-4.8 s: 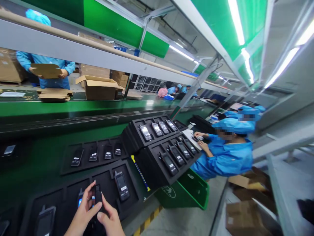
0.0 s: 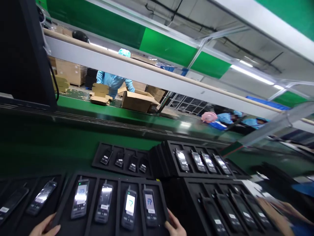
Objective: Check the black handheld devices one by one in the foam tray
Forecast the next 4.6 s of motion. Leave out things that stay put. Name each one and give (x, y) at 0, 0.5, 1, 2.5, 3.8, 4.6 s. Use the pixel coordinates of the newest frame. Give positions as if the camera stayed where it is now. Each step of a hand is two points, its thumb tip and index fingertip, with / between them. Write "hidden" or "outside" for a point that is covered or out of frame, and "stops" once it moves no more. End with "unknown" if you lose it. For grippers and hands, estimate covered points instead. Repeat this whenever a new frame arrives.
black handheld device: hidden (78, 193) (84, 203) (90, 203) (83, 202) (83, 202)
black handheld device: hidden (104, 201) (104, 201) (104, 201) (96, 210) (112, 210)

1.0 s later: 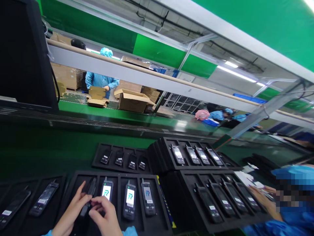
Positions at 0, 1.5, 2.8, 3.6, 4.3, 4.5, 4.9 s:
black handheld device: (87, 199) (93, 196) (86, 197) stops
black handheld device: (106, 195) (106, 195) (101, 195) (115, 194) (122, 184) stops
black handheld device: (130, 201) (130, 201) (130, 201) (130, 201) (121, 198) (114, 196) (112, 195)
left hand: (87, 191)/(84, 181) (93, 194)/(87, 181) (100, 192)/(94, 177) (110, 195)/(103, 179) (117, 193)/(114, 181) (115, 187)/(111, 177) (111, 188)/(105, 178)
right hand: (89, 211)/(90, 201) (93, 212)/(92, 190) (100, 205)/(103, 189) (112, 211)/(114, 197) (119, 212)/(124, 199) (111, 217)/(114, 200) (110, 214)/(111, 203)

